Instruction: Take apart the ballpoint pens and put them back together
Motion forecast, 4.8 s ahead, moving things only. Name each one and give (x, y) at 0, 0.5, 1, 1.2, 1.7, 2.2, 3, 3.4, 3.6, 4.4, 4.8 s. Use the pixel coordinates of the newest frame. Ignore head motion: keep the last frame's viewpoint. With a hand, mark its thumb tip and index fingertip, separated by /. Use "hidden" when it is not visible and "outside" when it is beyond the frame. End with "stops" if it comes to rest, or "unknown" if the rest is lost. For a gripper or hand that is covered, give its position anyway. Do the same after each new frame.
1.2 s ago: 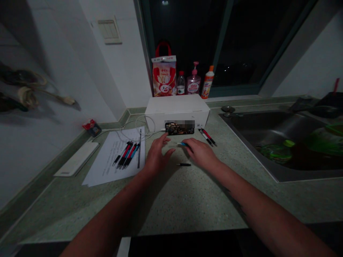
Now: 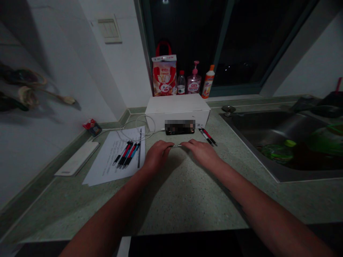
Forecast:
blue ballpoint pen: (182, 145) (181, 151) (181, 151) (179, 151) (179, 149) (180, 147) (180, 148) (181, 147) (180, 148) (185, 143) (188, 148)
black pen grip section: (172, 146) (170, 152) (170, 152) (170, 152) (170, 150) (173, 147) (174, 149) (175, 147) (175, 148) (178, 150) (187, 158)
left hand: (169, 148)/(174, 146) (173, 153)/(176, 152) (175, 153)/(176, 152) (174, 154)/(176, 152) (175, 151)/(174, 148) (172, 148)/(171, 147) (172, 149)/(171, 149) (171, 147)/(171, 148) (171, 149)/(171, 149) (176, 155)/(174, 154) (181, 159)/(181, 160)
right hand: (191, 149)/(181, 146) (182, 152)/(178, 151) (180, 154)/(179, 152) (180, 153)/(178, 152) (180, 151)/(179, 153) (182, 148)/(181, 150) (181, 149)/(181, 150) (182, 149)/(181, 150) (182, 149)/(181, 150) (186, 139)/(189, 134) (188, 138)/(190, 132)

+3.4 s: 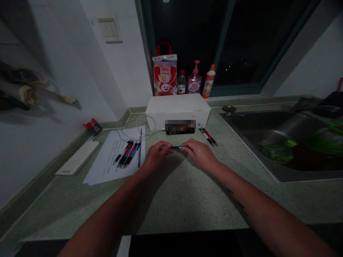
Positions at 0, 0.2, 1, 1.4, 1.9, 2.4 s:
blue ballpoint pen: (181, 147) (181, 148) (186, 142) (189, 147) (188, 148) (195, 132)
black pen grip section: (175, 147) (175, 148) (179, 150) (187, 158) (187, 159) hidden
left hand: (171, 147)/(171, 148) (172, 148)/(171, 148) (176, 154)/(174, 154) (181, 159)/(181, 160) (181, 161)/(182, 161) (181, 162)/(185, 156)
right hand: (182, 148)/(181, 150) (182, 148)/(181, 150) (186, 139)/(189, 134) (188, 137)/(190, 132) (187, 138)/(189, 130) (195, 135)/(193, 131)

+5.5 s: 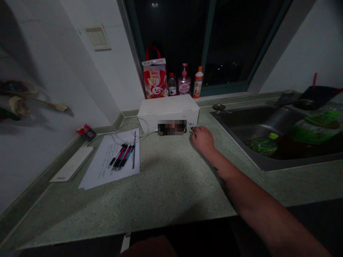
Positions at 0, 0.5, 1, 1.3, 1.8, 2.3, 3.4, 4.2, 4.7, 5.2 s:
blue ballpoint pen: (128, 154) (128, 154) (128, 154) (128, 154) (132, 154) (163, 152) (172, 151) (171, 151) (181, 142) (181, 140)
white pen refill: hidden hidden hidden hidden hidden hidden hidden hidden (173, 145) (179, 160)
black pen grip section: hidden hidden hidden hidden hidden (155, 154) hidden hidden (165, 149) (169, 159)
right hand: (194, 133)/(193, 130) (194, 133)/(193, 130) (194, 133)/(192, 131) (193, 134)/(192, 131) (193, 134)/(191, 131) (169, 150)/(167, 145) (173, 151)/(172, 153) (172, 152)/(170, 151) (178, 143)/(177, 143) (181, 140)/(175, 137)

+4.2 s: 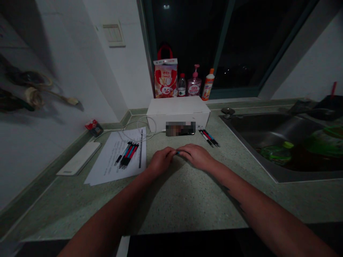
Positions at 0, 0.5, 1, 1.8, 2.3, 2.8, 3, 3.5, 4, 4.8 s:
blue ballpoint pen: (178, 153) (189, 144) (190, 141) (182, 147) (181, 149) (183, 146) (184, 150) (184, 149) (183, 151) (181, 151)
white pen refill: hidden (181, 147) (187, 162) stops
black pen grip section: hidden (172, 150) (176, 161) stops
left hand: (175, 151)/(175, 158) (171, 147)/(174, 153) (177, 160)/(179, 159) (176, 150)/(178, 149) (173, 148)/(174, 147) (173, 155)/(174, 154) (172, 155)/(174, 154) (169, 154)/(172, 152) (171, 154)/(172, 155) (178, 163)/(179, 162)
right hand: (179, 154)/(177, 152) (187, 145)/(185, 144) (190, 142)/(183, 139) (183, 148)/(179, 145) (184, 149)/(181, 148) (186, 147)/(185, 146) (186, 150)/(184, 149) (188, 150)/(185, 149) (187, 152)/(184, 151) (183, 153)/(181, 154)

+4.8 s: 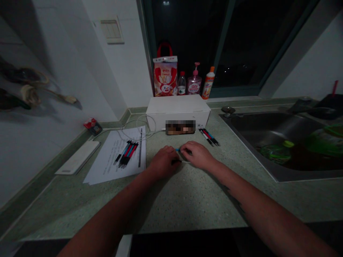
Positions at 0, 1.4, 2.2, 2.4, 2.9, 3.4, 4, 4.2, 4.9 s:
white pen refill: (185, 161) (180, 155) (179, 154) (179, 154) (180, 155) (180, 157) (173, 155) stops
black pen grip section: (176, 161) (167, 152) (177, 149) (178, 150) (182, 150) (180, 152) (183, 153) (181, 161) (180, 162)
left hand: (178, 163)/(178, 161) (168, 152)/(169, 151) (172, 151)/(175, 153) (173, 151)/(173, 159) (174, 152)/(176, 156) (174, 153)/(177, 153) (169, 149)/(173, 148) (166, 148)/(170, 147) (160, 156)/(165, 151)
right hand: (182, 152)/(181, 153) (185, 156)/(183, 155) (182, 148)/(181, 153) (183, 148)/(182, 152) (180, 151)/(180, 153) (180, 152)/(179, 154) (180, 156)/(180, 154) (179, 164)/(178, 162) (182, 152)/(181, 154)

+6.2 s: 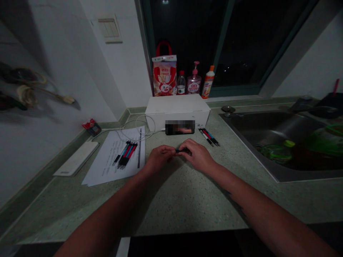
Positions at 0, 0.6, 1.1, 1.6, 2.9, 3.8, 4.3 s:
black pen grip section: (182, 151) (181, 150) (181, 150) (179, 152) (185, 166) stops
left hand: (175, 152)/(174, 152) (175, 153)/(174, 151) (175, 152)/(174, 151) (175, 152)/(175, 151) (173, 158)/(175, 159) (167, 151)/(170, 151) (168, 151)/(172, 152)

